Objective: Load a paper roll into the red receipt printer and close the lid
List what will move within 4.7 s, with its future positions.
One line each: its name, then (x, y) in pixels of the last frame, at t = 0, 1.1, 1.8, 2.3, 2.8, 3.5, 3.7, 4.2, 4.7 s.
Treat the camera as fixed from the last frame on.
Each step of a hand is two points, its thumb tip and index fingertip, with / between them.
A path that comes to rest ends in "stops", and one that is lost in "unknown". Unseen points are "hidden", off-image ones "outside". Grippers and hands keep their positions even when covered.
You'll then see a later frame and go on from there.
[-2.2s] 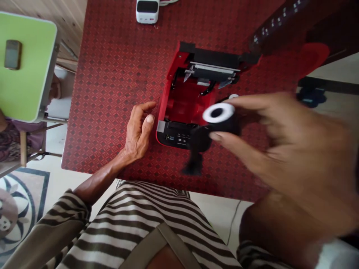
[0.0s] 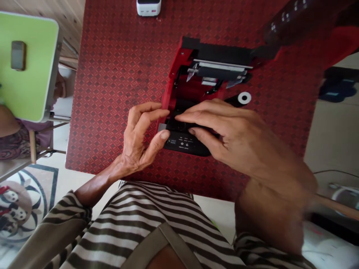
black and red receipt printer lid: (223, 60) (223, 60) (201, 96) (198, 98) (224, 59) stops
left hand: (168, 134)/(172, 116) (182, 136)/(189, 138) (185, 144)/(189, 139) (184, 147)/(190, 139) (158, 126)/(155, 108) (159, 127)/(161, 112) (160, 125)/(161, 112) (161, 126)/(160, 112) (149, 116)/(159, 109)
right hand: (191, 124)/(167, 130) (250, 67)/outside (212, 128)/(195, 122) (204, 137)/(185, 126) (177, 137)/(178, 118) (216, 147)/(210, 131) (216, 147)/(209, 131) (217, 144)/(213, 130) (189, 113)/(176, 110)

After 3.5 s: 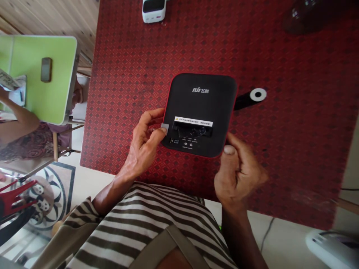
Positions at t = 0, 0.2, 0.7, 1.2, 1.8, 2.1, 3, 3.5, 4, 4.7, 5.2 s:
black paper roll with white ends: (190, 110) (190, 110) (190, 110) (190, 110) (189, 107) (190, 109) (214, 129) (229, 142) (229, 147) stops
black paper roll with white ends: (253, 97) (253, 97) (253, 97) (253, 97) (253, 97) (253, 97) (253, 97) (253, 97) (253, 97) (353, 95) (221, 117)
left hand: (164, 127)/(166, 113) (165, 126)/(166, 113) (165, 126)/(165, 113) (153, 117)/(164, 110) (154, 120)/(167, 114) (154, 120)/(167, 113) (155, 119)/(164, 112) (155, 119)/(164, 112) (156, 119)/(165, 113) (156, 119)/(165, 113) (168, 155)/(167, 109)
right hand: (224, 148)/(217, 131) (224, 147)/(216, 132) (225, 145)/(220, 130) (194, 113)/(181, 111) (195, 108)/(184, 106) (193, 112)/(187, 111) unknown

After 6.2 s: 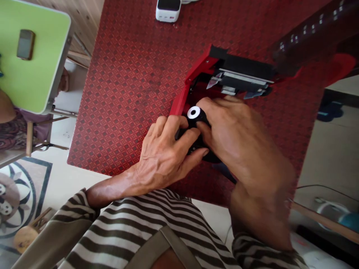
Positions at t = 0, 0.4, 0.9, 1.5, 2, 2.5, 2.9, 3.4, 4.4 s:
black and red receipt printer lid: (244, 71) (244, 71) (244, 71) (244, 71) (244, 71) (244, 71) (222, 97) (215, 104) (247, 70)
left hand: (206, 147)/(197, 133) (202, 144)/(194, 134) (205, 144)/(196, 129) (201, 140)/(198, 129) (199, 143)/(204, 139) (199, 154)/(202, 141) (201, 154)/(200, 141) (198, 154)/(200, 142) (176, 134)/(173, 115)
right hand: (205, 120)/(193, 122) (202, 114)/(192, 120) (198, 112)/(187, 118) (208, 134)/(191, 142) (216, 136)/(197, 145) (296, 76)/(286, 21) (238, 119)/(226, 110) (223, 145)/(205, 128) (198, 150)/(207, 128)

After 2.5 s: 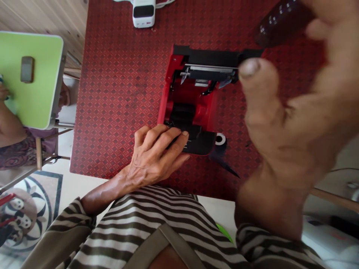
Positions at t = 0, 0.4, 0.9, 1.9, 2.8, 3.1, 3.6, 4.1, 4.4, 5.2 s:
black and red receipt printer lid: (211, 64) (195, 91) (192, 98) (212, 63) stops
black paper roll with white ends: (183, 113) (183, 113) (183, 113) (183, 113) (183, 113) (183, 113) (183, 113) (181, 108) (182, 109) (211, 114)
left hand: (186, 148)/(187, 136) (188, 149)/(186, 136) (185, 149)/(186, 137) (161, 132)/(159, 114) (157, 127)/(158, 113) (157, 129)/(158, 113) (157, 134)/(158, 107) (172, 159)/(156, 106) stops
right hand: (246, 63)/(234, 15) (210, 109)/(199, 103) (208, 137)/(186, 122) (186, 145)/(192, 122) (211, 149)/(218, 135) (212, 149)/(214, 136) (194, 116)/(182, 110) (184, 107)/(176, 111) (184, 110)/(177, 113) (206, 122)/(199, 112)

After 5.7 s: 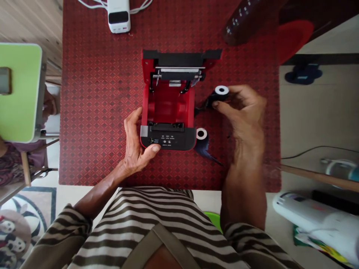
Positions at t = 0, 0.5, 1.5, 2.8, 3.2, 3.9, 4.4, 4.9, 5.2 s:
black paper roll with white ends: (201, 137) (201, 137) (231, 124) (163, 111) (164, 114) stops
black paper roll with white ends: (219, 94) (213, 101) (210, 102) stops
left hand: (154, 161)/(140, 110) (155, 162)/(140, 110) (153, 165)/(136, 110) (155, 158)/(148, 115) (161, 155)/(148, 114) (170, 158)/(161, 137) (170, 156)/(169, 143) (159, 144)/(166, 143) (157, 138)/(165, 141)
right hand: (209, 97)/(214, 95) (209, 107)/(213, 96) (216, 133)/(197, 107) (173, 109)/(159, 115) (172, 126)/(158, 132) (171, 141)/(170, 145) (179, 147)/(164, 146) (173, 147)/(163, 137) (174, 69)/(181, 34)

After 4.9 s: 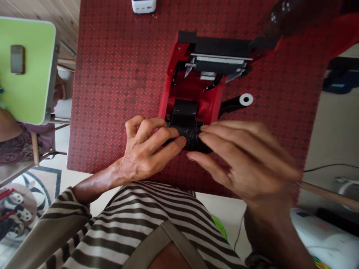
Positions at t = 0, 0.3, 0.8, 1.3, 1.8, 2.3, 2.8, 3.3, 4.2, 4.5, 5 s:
black and red receipt printer lid: (222, 54) (211, 52) (196, 90) (195, 94) (220, 52) stops
black paper roll with white ends: (185, 110) (185, 110) (185, 110) (185, 110) (185, 110) (185, 110) (185, 110) (185, 110) (183, 107) (195, 109) (235, 126)
left hand: (176, 141)/(184, 141) (173, 134)/(183, 139) (177, 137)/(184, 140) (176, 134)/(184, 137) (155, 127)/(148, 99) (160, 124)/(161, 107) (160, 122)/(161, 108) (160, 125)/(159, 108) (163, 143)/(160, 105) stops
right hand: (191, 146)/(184, 135) (217, 53)/(227, 10) (201, 129)/(184, 119) (199, 139)/(176, 126) (237, 139)/(242, 106) (219, 149)/(208, 126) (217, 148)/(210, 125) (229, 140)/(216, 123) (177, 111)/(179, 112) (193, 113)/(190, 108) (224, 130)/(232, 120)

